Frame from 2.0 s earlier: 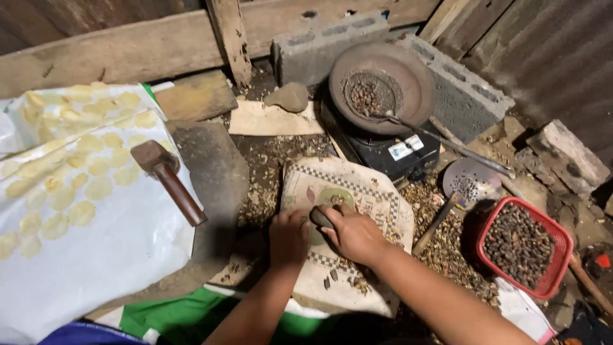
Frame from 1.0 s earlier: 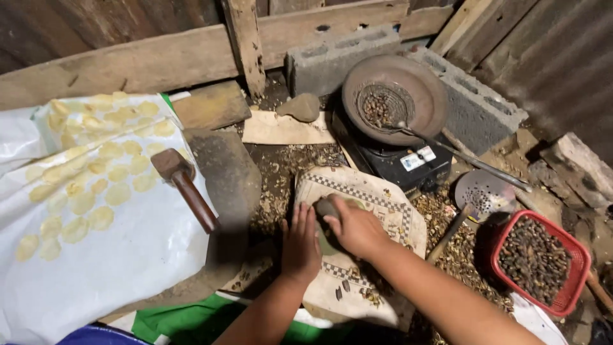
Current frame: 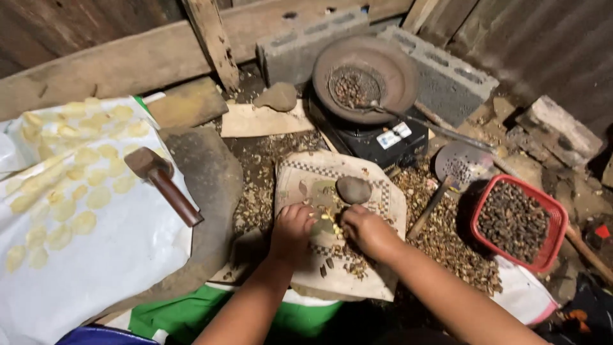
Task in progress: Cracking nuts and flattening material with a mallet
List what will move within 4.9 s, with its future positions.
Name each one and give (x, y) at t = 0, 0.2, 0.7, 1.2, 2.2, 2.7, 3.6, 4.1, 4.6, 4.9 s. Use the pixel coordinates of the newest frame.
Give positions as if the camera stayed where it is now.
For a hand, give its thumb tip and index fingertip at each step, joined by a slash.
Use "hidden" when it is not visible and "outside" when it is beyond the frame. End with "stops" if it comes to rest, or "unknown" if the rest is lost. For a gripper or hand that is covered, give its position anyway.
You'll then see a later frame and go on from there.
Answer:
square-headed mallet: (163, 184) (163, 184) (163, 184) (163, 184) (163, 184) (163, 184) (163, 184) (168, 174) (166, 167) (99, 165)
handful of pale nut kernels: (331, 223) (331, 223) (331, 223) (331, 223) (319, 235) (299, 216) hidden hidden (42, 235) (42, 235)
left hand: (317, 220)/(313, 210) (318, 219)/(313, 214) (309, 206)/(310, 207) (306, 212)/(304, 211) (313, 212)/(328, 226) (293, 200)/(299, 207) (236, 163)/(245, 153) (102, 209)/(105, 200) (146, 191)/(147, 181) (142, 194)/(139, 189)
right hand: (346, 230)/(347, 222) (345, 241)/(345, 231) (332, 227)/(330, 228) (345, 225)/(345, 223) (332, 215)/(329, 219) (341, 191)/(335, 195) (275, 166)/(268, 155) (156, 176)/(180, 166) (159, 180)/(189, 176) (94, 163)/(89, 170)

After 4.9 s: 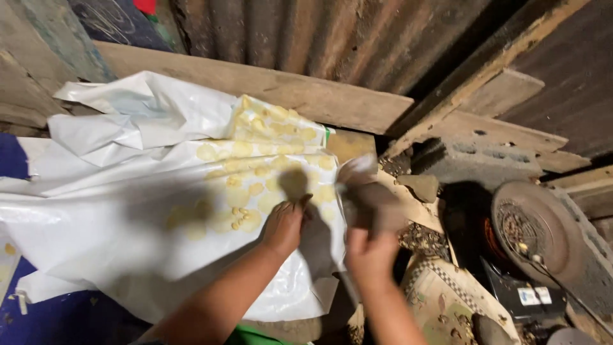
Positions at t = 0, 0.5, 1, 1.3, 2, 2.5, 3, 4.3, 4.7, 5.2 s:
square-headed mallet: (369, 213) (336, 212) (350, 210) (333, 205) (317, 211) (308, 217) (304, 218) (302, 220) (329, 204) (306, 202)
left hand: (297, 212)/(298, 207) (253, 203)/(260, 196) (284, 214)/(289, 194) (248, 214)/(246, 203) (282, 222)/(282, 218) (250, 211)/(250, 198) (260, 221)/(261, 218) (240, 217)/(237, 213) (258, 228)/(259, 222) (254, 228)/(259, 216)
right hand: (353, 202)/(339, 201) (321, 219)/(340, 219) (333, 224)/(339, 227) (327, 216)/(339, 215) (312, 222)/(327, 222) (298, 228)/(320, 219) (298, 231)/(315, 231) (295, 228)/(318, 218) (313, 223)/(317, 219) (303, 223)/(317, 227)

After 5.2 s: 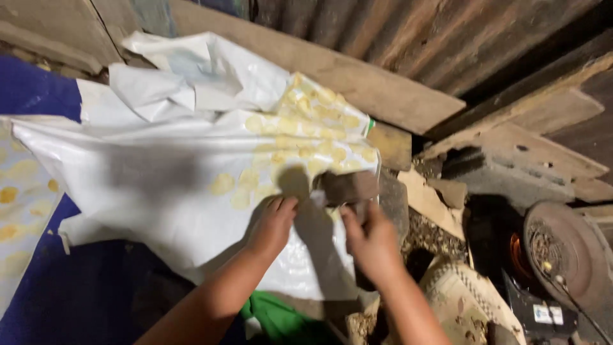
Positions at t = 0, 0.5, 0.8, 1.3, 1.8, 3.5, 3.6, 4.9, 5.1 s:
round grey stone: (502, 335) (502, 335) (502, 335) (502, 335) (502, 335) (502, 335) (502, 335) outside outside
square-headed mallet: (352, 199) (321, 218) (328, 218) (313, 232) (331, 281) hidden hidden (390, 296) (390, 296)
white plastic sheet with yellow discs: (228, 169) (228, 169) (228, 169) (228, 169) (268, 174) (247, 160) stops
left hand: (288, 217)/(295, 206) (276, 208)/(277, 196) (275, 204)/(279, 194) (265, 203)/(274, 192) (272, 191)/(280, 162) (404, 329)/(398, 300) (431, 326)/(428, 302) outside outside
right hand: (345, 219)/(356, 225) (318, 229)/(333, 224) (320, 224)/(339, 222) (305, 242)/(324, 233) (313, 292)/(325, 286) (512, 271)/(510, 267) (526, 274)/(523, 270) outside outside

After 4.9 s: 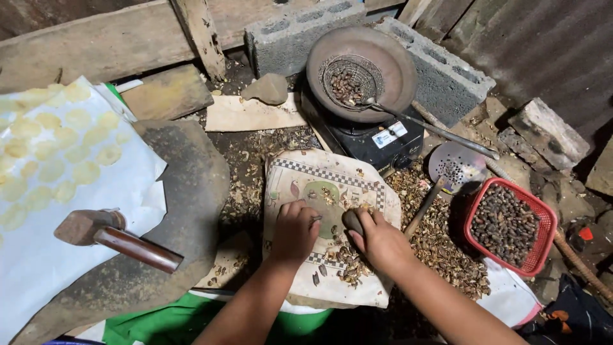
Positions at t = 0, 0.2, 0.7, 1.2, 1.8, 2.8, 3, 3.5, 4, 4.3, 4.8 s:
round grey stone: (353, 221) (336, 214) (334, 213) (332, 204) (330, 213) (329, 220) (314, 215) (320, 219) (321, 207) (315, 218) (319, 203)
left hand: (319, 227)/(317, 218) (322, 229)/(318, 221) (316, 218)/(316, 213) (310, 217)/(310, 212) (314, 212)/(310, 209) (312, 220)/(308, 214) (305, 222)/(299, 213) (308, 218)/(305, 215) (299, 219)/(299, 212) stops
right hand: (354, 237)/(355, 213) (338, 227)/(340, 202) (339, 230)/(340, 207) (332, 217)/(335, 195) (333, 223)/(336, 205) (330, 229)/(333, 210) (321, 224)/(322, 201) (325, 231)/(322, 209) (323, 217)/(326, 196) (321, 230)/(317, 211) (321, 217)/(323, 195)

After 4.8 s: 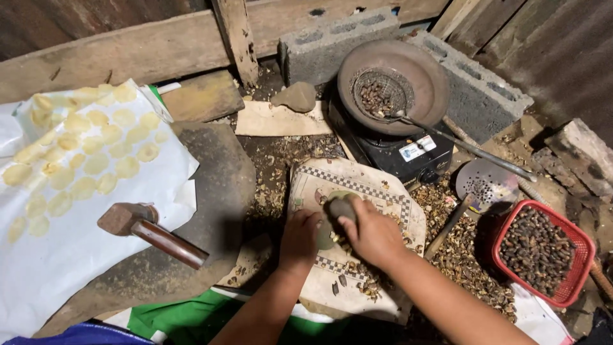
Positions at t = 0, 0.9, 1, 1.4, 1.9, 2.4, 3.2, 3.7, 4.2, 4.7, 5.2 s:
round grey stone: (341, 209) (338, 208) (336, 211) (338, 220) (334, 204) (316, 216) (358, 197) (369, 201) stops
handful of pale nut kernels: hidden (338, 242) (338, 242) (338, 242) (338, 242) (338, 242) (338, 242) (317, 232) stops
left hand: (320, 224)/(321, 216) (322, 222)/(324, 213) (320, 223)/(321, 216) (324, 224)/(322, 219) (305, 230)/(308, 227) (309, 231)/(304, 208) (316, 242)/(309, 217) (311, 243)/(308, 218) (337, 239)/(342, 236) (336, 234)/(339, 227) (319, 228)/(320, 216)
right hand: (343, 224)/(346, 202) (341, 218)/(343, 199) (340, 220)/(342, 203) (344, 230)/(341, 209) (335, 219)/(337, 199) (322, 229)/(322, 210) (362, 217)/(353, 194) (330, 236)/(331, 236) (349, 231)/(345, 229) (346, 251)/(345, 246) (347, 239)/(342, 233)

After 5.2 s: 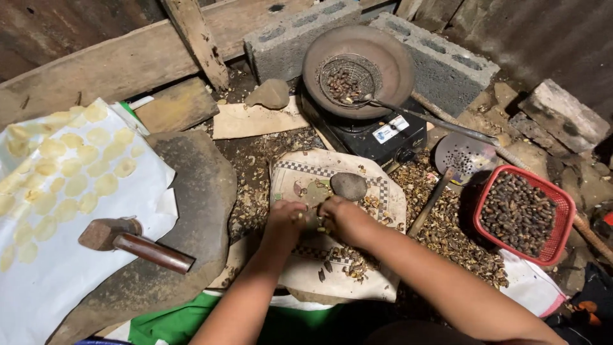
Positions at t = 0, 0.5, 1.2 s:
handful of pale nut kernels: (300, 218) (300, 222) (300, 230)
left hand: (304, 218)/(303, 206) (302, 225)/(307, 223) (301, 210)/(299, 218)
right hand: (331, 224)/(327, 220) (342, 221)/(336, 218) (322, 214)/(315, 216)

